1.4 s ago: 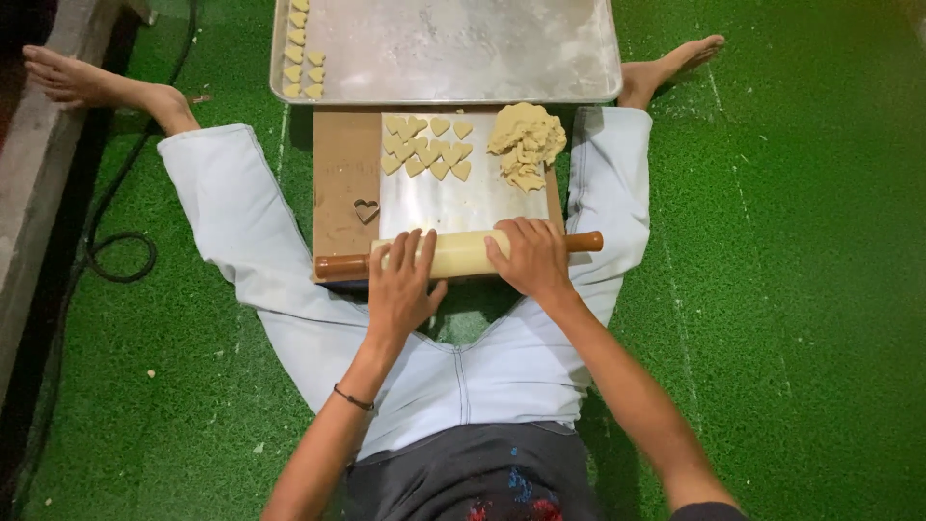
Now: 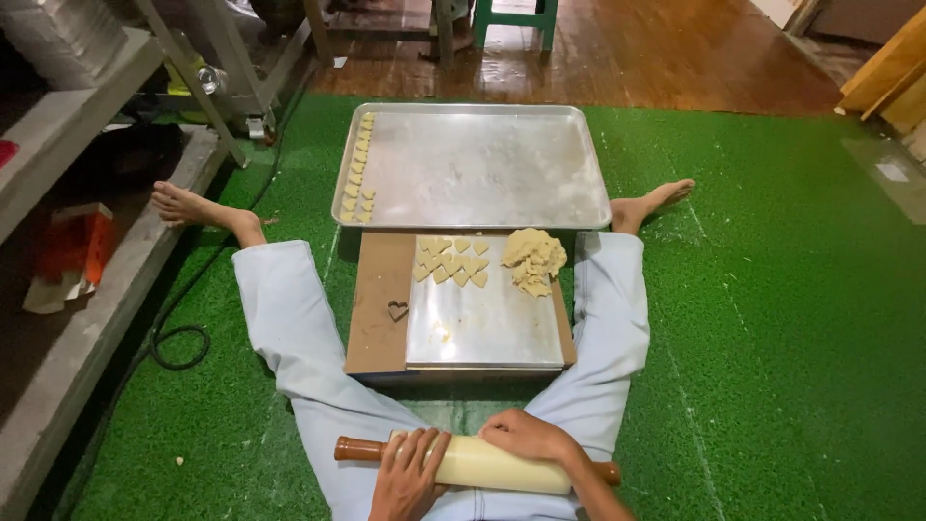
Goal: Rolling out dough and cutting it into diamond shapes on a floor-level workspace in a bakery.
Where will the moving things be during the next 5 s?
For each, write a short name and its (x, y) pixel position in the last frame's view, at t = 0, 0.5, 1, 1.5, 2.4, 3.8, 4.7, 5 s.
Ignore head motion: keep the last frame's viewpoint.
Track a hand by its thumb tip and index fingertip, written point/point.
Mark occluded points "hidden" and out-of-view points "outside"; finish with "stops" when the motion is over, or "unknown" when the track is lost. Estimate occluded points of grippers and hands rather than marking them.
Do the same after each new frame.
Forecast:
cream rolling pin with wooden handles: (477, 462) (478, 461) (476, 461) (474, 464) (480, 459) (482, 340) (488, 300) (485, 302)
heart-shaped metal cookie cutter: (398, 311) (398, 311) (398, 311) (398, 311) (397, 318) (495, 309) stops
small flattened piece of dough: hidden (486, 433) (490, 420) (496, 319) (494, 311) stops
left hand: (449, 482)/(445, 434) (453, 481)/(444, 434) (452, 478)/(445, 433) (456, 484)/(446, 434) (455, 480)/(448, 431) (454, 360)/(456, 312) (479, 313)/(457, 281) (476, 318)/(453, 285)
right hand: (488, 436)/(486, 446) (491, 428)/(489, 438) (501, 408)/(495, 419) (505, 322)/(502, 316) (394, 329)/(396, 316) (568, 322)/(565, 334) (568, 274)/(567, 299) (565, 272)/(569, 298)

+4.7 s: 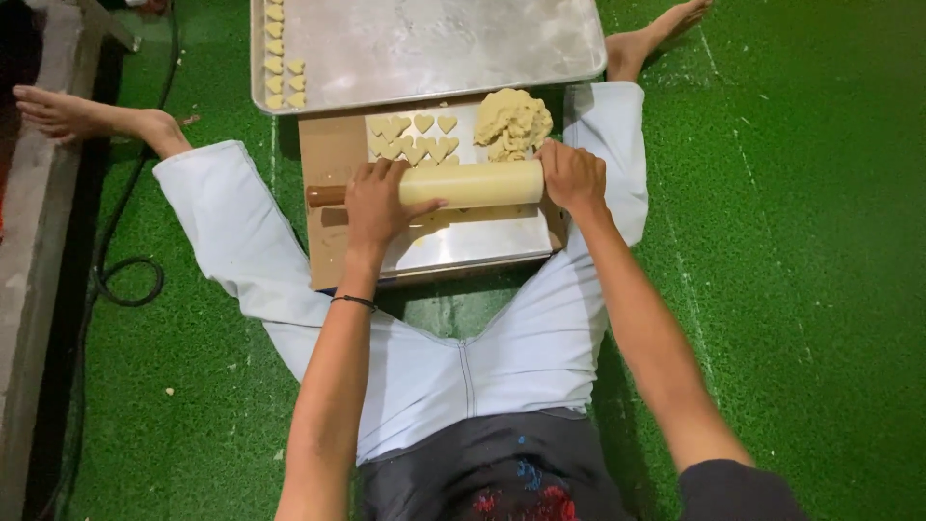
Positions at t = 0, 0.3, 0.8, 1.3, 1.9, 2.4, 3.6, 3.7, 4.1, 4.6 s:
cream rolling pin with wooden handles: (451, 185) (449, 187) (447, 187) (450, 189) (449, 190) (446, 216) (434, 273) (443, 318) (453, 347) (454, 347)
heart-shaped metal cookie cutter: (462, 194) (462, 194) (462, 194) (462, 194) (462, 194) (462, 194) (462, 194) (462, 194) (486, 195) hidden
left hand: (442, 202)/(411, 167) (440, 208)/(406, 173) (443, 207)/(407, 169) (442, 211)/(408, 171) (442, 214)/(409, 173) (441, 240)/(402, 195) (393, 285)/(384, 247) (415, 332)/(397, 292) (438, 368)/(405, 323) (439, 366)/(407, 324)
right hand: (545, 139)/(545, 171) (541, 137)/(548, 169) (544, 139)/(547, 173) (547, 138)/(548, 172) (544, 143)/(547, 176) (546, 179)/(542, 200) (505, 188)/(506, 172) (476, 205)/(482, 179) (471, 207)/(481, 184) (471, 188)/(467, 178)

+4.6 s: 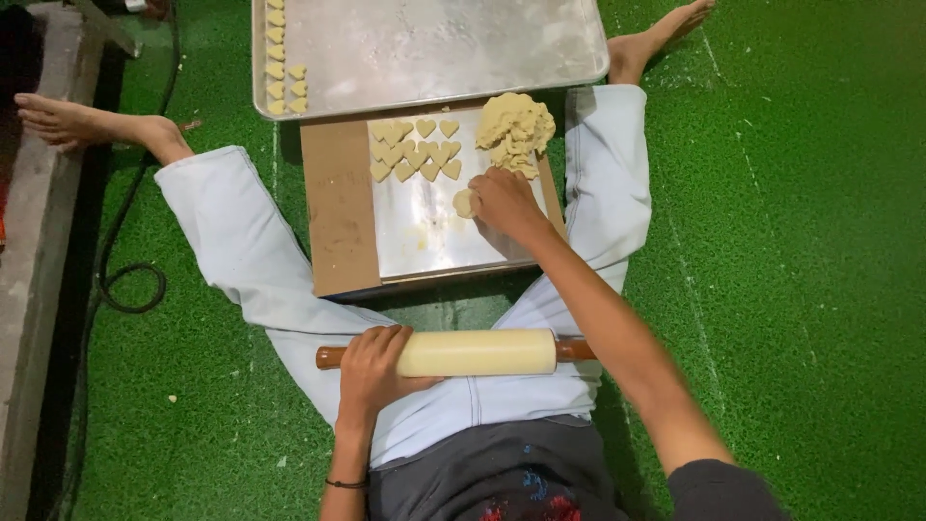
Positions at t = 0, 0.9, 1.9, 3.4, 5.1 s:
small flattened piece of dough: (466, 204) (466, 204) (446, 157) hidden hidden
left hand: (443, 372)/(411, 330) (437, 367)/(405, 328) (433, 367)/(403, 328) (439, 374)/(408, 331) (428, 361)/(397, 325)
right hand: (474, 196)/(471, 186) (490, 170)/(481, 158) (447, 160)/(445, 149) (425, 135)/(425, 125) outside

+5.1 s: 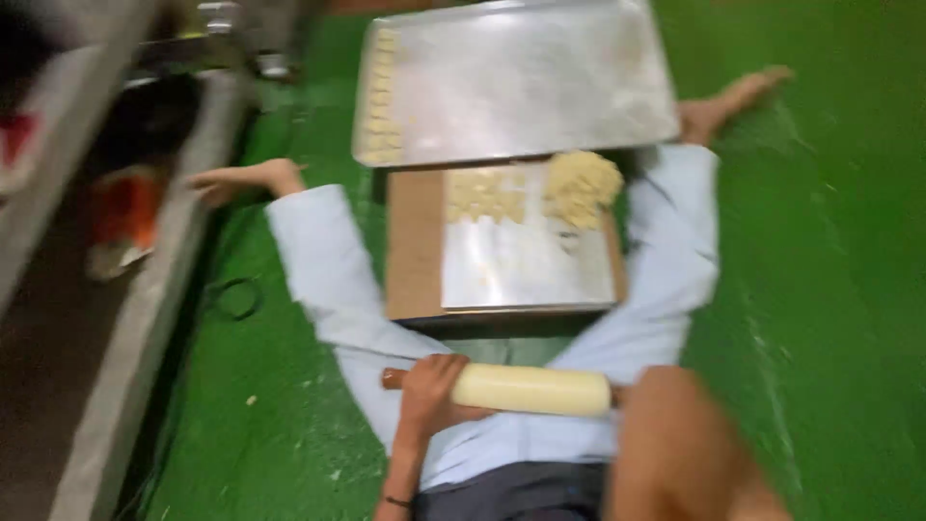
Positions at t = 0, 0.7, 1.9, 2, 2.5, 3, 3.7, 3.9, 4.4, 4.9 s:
cream rolling pin with wooden handles: (514, 388) (530, 393) stops
right hand: outside/(10, 417) (572, 226)/(570, 208) (588, 213)/(590, 193) (587, 214)/(588, 200) (587, 208)/(587, 202) (571, 218)/(576, 214) (574, 223)/(580, 212) (579, 227)/(585, 216) (585, 229)/(590, 213) (588, 231)/(590, 217)

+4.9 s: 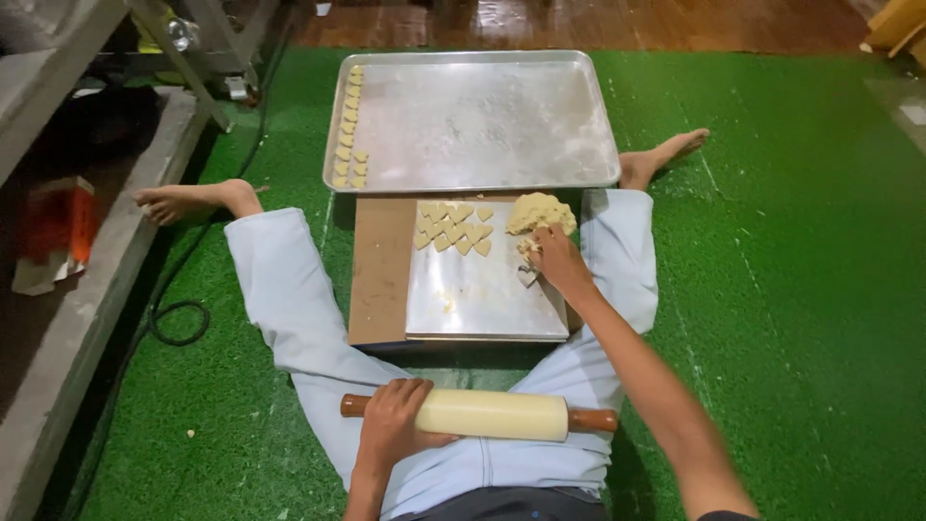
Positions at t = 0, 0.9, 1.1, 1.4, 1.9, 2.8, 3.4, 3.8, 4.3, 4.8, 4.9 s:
small lump of dough: hidden hidden hidden hidden (550, 266) (549, 279) (541, 283) (533, 295) (481, 345) stops
left hand: (452, 431)/(430, 386) (457, 425)/(433, 382) (455, 426)/(431, 382) (459, 427)/(433, 381) (458, 428)/(433, 382) (459, 427)/(434, 381) (457, 427)/(433, 380) (463, 398)/(454, 362) (478, 356)/(484, 328) (483, 364)/(479, 325) (483, 361)/(471, 319)
right hand: (534, 253)/(535, 240) (538, 243)/(535, 237) (551, 233)/(549, 227) (548, 235)/(552, 228) (553, 247)/(544, 249) (557, 287)/(554, 264) (543, 292)/(547, 283) (536, 304)/(539, 293) (488, 348)/(481, 342) (487, 352)/(483, 347) (486, 355)/(484, 345)

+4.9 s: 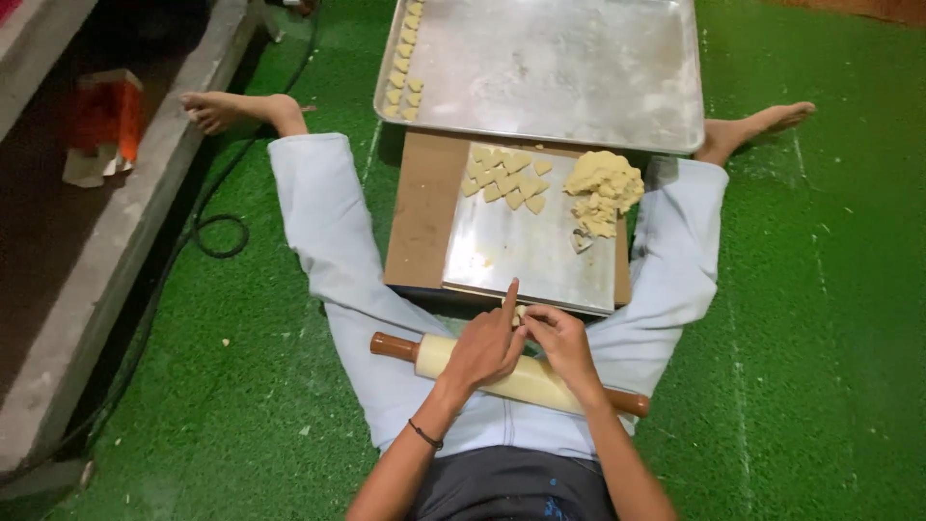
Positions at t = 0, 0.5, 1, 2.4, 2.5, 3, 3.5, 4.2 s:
small lump of dough: (517, 314) (492, 302) (495, 305) (498, 313) (499, 312) (500, 309) stops
left hand: (524, 327)/(517, 283) (501, 308)/(500, 295) (502, 316)/(493, 311) (496, 308)/(513, 291) (498, 309)/(512, 291) (498, 307)/(505, 285) (507, 322)/(517, 290) (505, 320)/(514, 296)
right hand: (524, 322)/(524, 311) (552, 289)/(557, 275) (579, 243)/(581, 238) (502, 319)/(500, 318) (505, 320)/(499, 308) (506, 318)/(496, 309) (526, 310)/(512, 307) (517, 314)/(501, 314)

